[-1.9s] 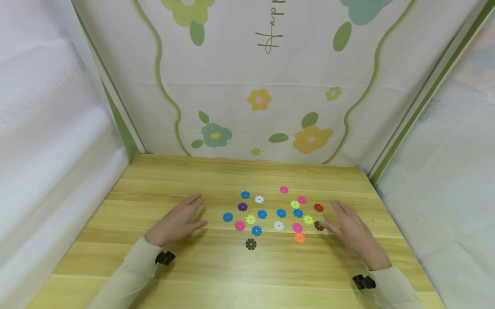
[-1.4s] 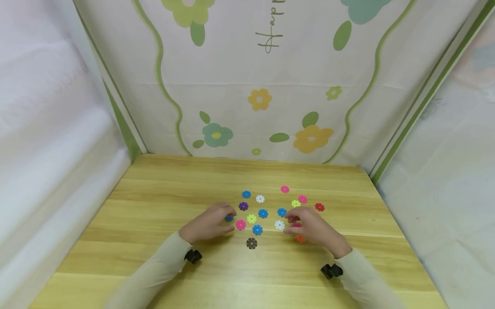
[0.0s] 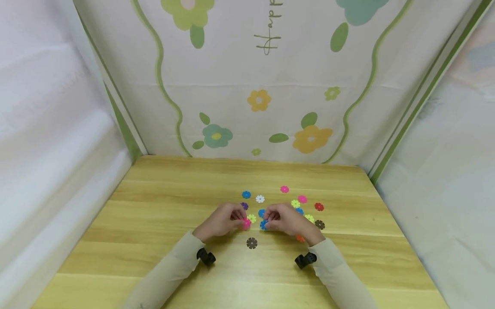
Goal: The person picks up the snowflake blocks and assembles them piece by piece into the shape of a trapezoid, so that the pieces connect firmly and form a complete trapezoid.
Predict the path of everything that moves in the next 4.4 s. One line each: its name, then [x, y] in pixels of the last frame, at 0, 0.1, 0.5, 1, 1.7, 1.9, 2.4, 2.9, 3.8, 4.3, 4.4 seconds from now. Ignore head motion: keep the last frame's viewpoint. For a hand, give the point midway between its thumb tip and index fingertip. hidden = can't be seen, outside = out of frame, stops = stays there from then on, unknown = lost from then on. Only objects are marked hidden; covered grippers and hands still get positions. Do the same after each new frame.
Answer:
pink snowflake block: [246, 223] [249, 221] [252, 215] [254, 216] [255, 221] [255, 224] [247, 222] [220, 207] [224, 207] [234, 211] [236, 211]
blue snowflake block: [264, 225] [264, 221] [266, 209] [264, 209] [262, 216] [262, 217] [254, 216] [226, 201] [229, 200] [240, 205] [242, 206]
blue snowflake block: [229, 216] [229, 216] [229, 216] [229, 216] [229, 216] [229, 216] [229, 216] [229, 216] [237, 218] [256, 209] [259, 206]
left hand: [246, 224] [247, 222] [250, 215] [253, 216] [254, 220] [254, 221] [246, 219] [219, 206] [221, 205] [232, 209] [235, 210]
right hand: [265, 226] [266, 223] [268, 213] [265, 213] [263, 219] [262, 221] [255, 218] [235, 216] [234, 223] [255, 211] [258, 208]

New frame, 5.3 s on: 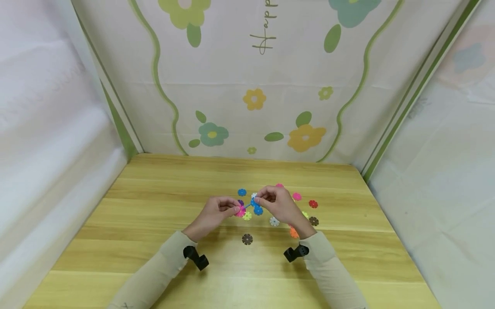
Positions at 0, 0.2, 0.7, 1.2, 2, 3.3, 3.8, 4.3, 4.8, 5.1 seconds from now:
pink snowflake block: [241, 211] [240, 212] [241, 212] [236, 211] [227, 214] [233, 216] [233, 217] [236, 221] [222, 218] [224, 218]
blue snowflake block: [247, 207] [247, 207] [248, 209] [242, 206] [233, 209] [240, 211] [240, 212] [241, 215] [228, 213] [230, 213]
blue snowflake block: [255, 203] [256, 203] [254, 206] [248, 202] [239, 204] [246, 206] [247, 208] [247, 210] [235, 207] [236, 207]
brown snowflake block: [247, 239] [247, 239] [247, 239] [247, 239] [247, 240] [255, 201] [255, 203] [253, 205] [241, 203] [242, 203]
left hand: [240, 210] [240, 210] [240, 212] [234, 211] [226, 213] [231, 214] [232, 215] [234, 220] [222, 217] [222, 217]
right hand: [255, 201] [255, 202] [252, 205] [251, 204] [245, 243] [257, 202] [258, 205] [255, 207] [247, 212] [245, 219]

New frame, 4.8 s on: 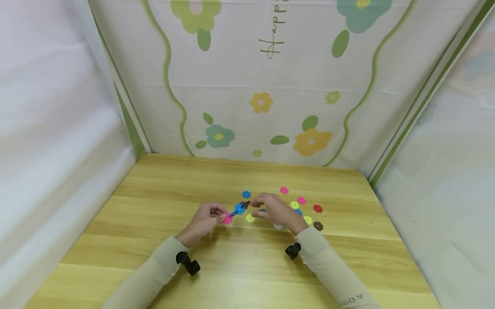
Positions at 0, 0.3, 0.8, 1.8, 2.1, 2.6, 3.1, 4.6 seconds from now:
pink snowflake block: [227, 219] [228, 219] [229, 219] [231, 221] [233, 221] [239, 229] [242, 241] [241, 245]
blue snowflake block: [233, 214] [234, 214] [235, 214] [238, 217] [239, 217] [244, 225] [246, 233] [243, 236]
blue snowflake block: [239, 209] [241, 209] [241, 209] [245, 213] [246, 214] [251, 219] [249, 226] [245, 228]
brown snowflake block: [246, 204] [247, 205] [248, 205] [252, 209] [253, 211] [256, 214] [252, 218] [247, 220]
yellow-green snowflake block: [251, 218] [251, 218] [254, 211] [258, 205] [259, 206] [261, 209] [255, 212] [249, 212]
blue snowflake block: [262, 214] [262, 214] [262, 214] [262, 214] [262, 214] [262, 214] [262, 214] [261, 204]
left hand: [226, 218] [227, 218] [228, 218] [230, 220] [231, 221] [237, 223] [251, 215] [247, 214]
right hand: [251, 213] [249, 221] [255, 212] [259, 204] [259, 206] [261, 207] [254, 210] [263, 205]

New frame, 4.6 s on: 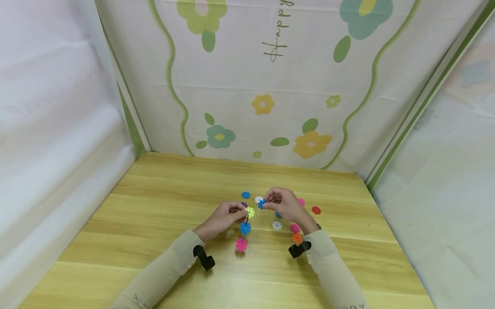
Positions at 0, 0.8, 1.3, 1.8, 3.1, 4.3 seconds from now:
pink snowflake block: [241, 245] [245, 245] [244, 249] [232, 249] [235, 245] [244, 250]
blue snowflake block: [244, 236] [247, 236] [246, 241] [234, 240] [236, 238] [244, 241]
blue snowflake block: [245, 228] [248, 228] [248, 232] [235, 232] [238, 229] [244, 233]
brown snowflake block: [247, 220] [251, 220] [250, 225] [236, 223] [238, 221] [243, 225]
yellow-green snowflake block: [250, 212] [253, 211] [251, 216] [237, 215] [240, 213] [244, 218]
blue snowflake block: [261, 204] [258, 205] [256, 209] [242, 209] [245, 207] [247, 211]
purple snowflake block: [244, 205] [244, 205] [244, 205] [244, 205] [254, 198] [251, 205]
left hand: [248, 215] [251, 215] [249, 219] [235, 218] [237, 216] [243, 214]
right hand: [263, 205] [259, 206] [257, 211] [245, 205] [253, 199] [251, 204]

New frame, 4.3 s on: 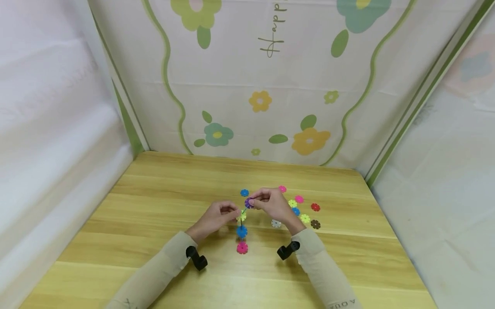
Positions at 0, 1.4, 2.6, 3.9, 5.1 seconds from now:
pink snowflake block: [242, 248] [238, 258] stops
blue snowflake block: [242, 239] [237, 249] stops
blue snowflake block: [242, 232] [236, 241] stops
brown snowflake block: [241, 223] [234, 233] stops
yellow-green snowflake block: [242, 216] [233, 225] [238, 223] stops
blue snowflake block: [245, 209] [237, 217] [242, 216] stops
purple snowflake block: [249, 203] [242, 211] [247, 209] stops
blue snowflake block: [244, 192] [245, 197] [255, 199] [250, 203] [249, 203]
right hand: [249, 202] [244, 197] [254, 200] [258, 194] [259, 200]

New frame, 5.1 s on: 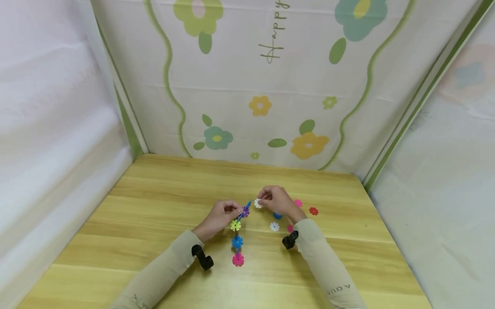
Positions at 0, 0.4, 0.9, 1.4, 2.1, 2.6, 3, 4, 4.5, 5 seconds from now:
pink snowflake block: [238, 259] [239, 260] [239, 261] [237, 262] [239, 268] [245, 272] [250, 263] [263, 259] stops
blue snowflake block: [237, 251] [239, 251] [238, 252] [237, 254] [239, 258] [243, 263] [246, 255] [258, 253] stops
blue snowflake block: [237, 242] [239, 243] [238, 243] [237, 245] [239, 249] [241, 254] [243, 247] [252, 247] stops
brown snowflake block: [236, 233] [237, 234] [237, 235] [236, 235] [237, 240] [238, 245] [238, 240] [246, 241] stops
yellow-green snowflake block: [235, 225] [236, 226] [236, 226] [235, 227] [236, 231] [236, 236] [234, 232] [240, 235] stops
blue snowflake block: [240, 218] [240, 219] [241, 219] [240, 221] [240, 224] [239, 228] [236, 224] [240, 227] stops
blue snowflake block: [248, 205] [249, 205] [250, 206] [250, 209] [247, 212] [246, 215] [238, 209] stops
white snowflake block: [258, 203] [259, 196] [256, 200] [255, 203] [251, 205] [249, 208] [240, 202] stops
white snowflake block: [275, 227] [275, 227] [275, 227] [275, 227] [275, 227] [275, 227] [274, 226] [259, 210] [249, 207] [249, 207]
left hand: [243, 213] [244, 213] [244, 214] [244, 215] [247, 206] [248, 206] [238, 202] stops
right hand: [258, 202] [259, 195] [256, 198] [253, 201] [249, 203] [261, 208] [273, 226] [258, 212] [248, 209] [247, 211]

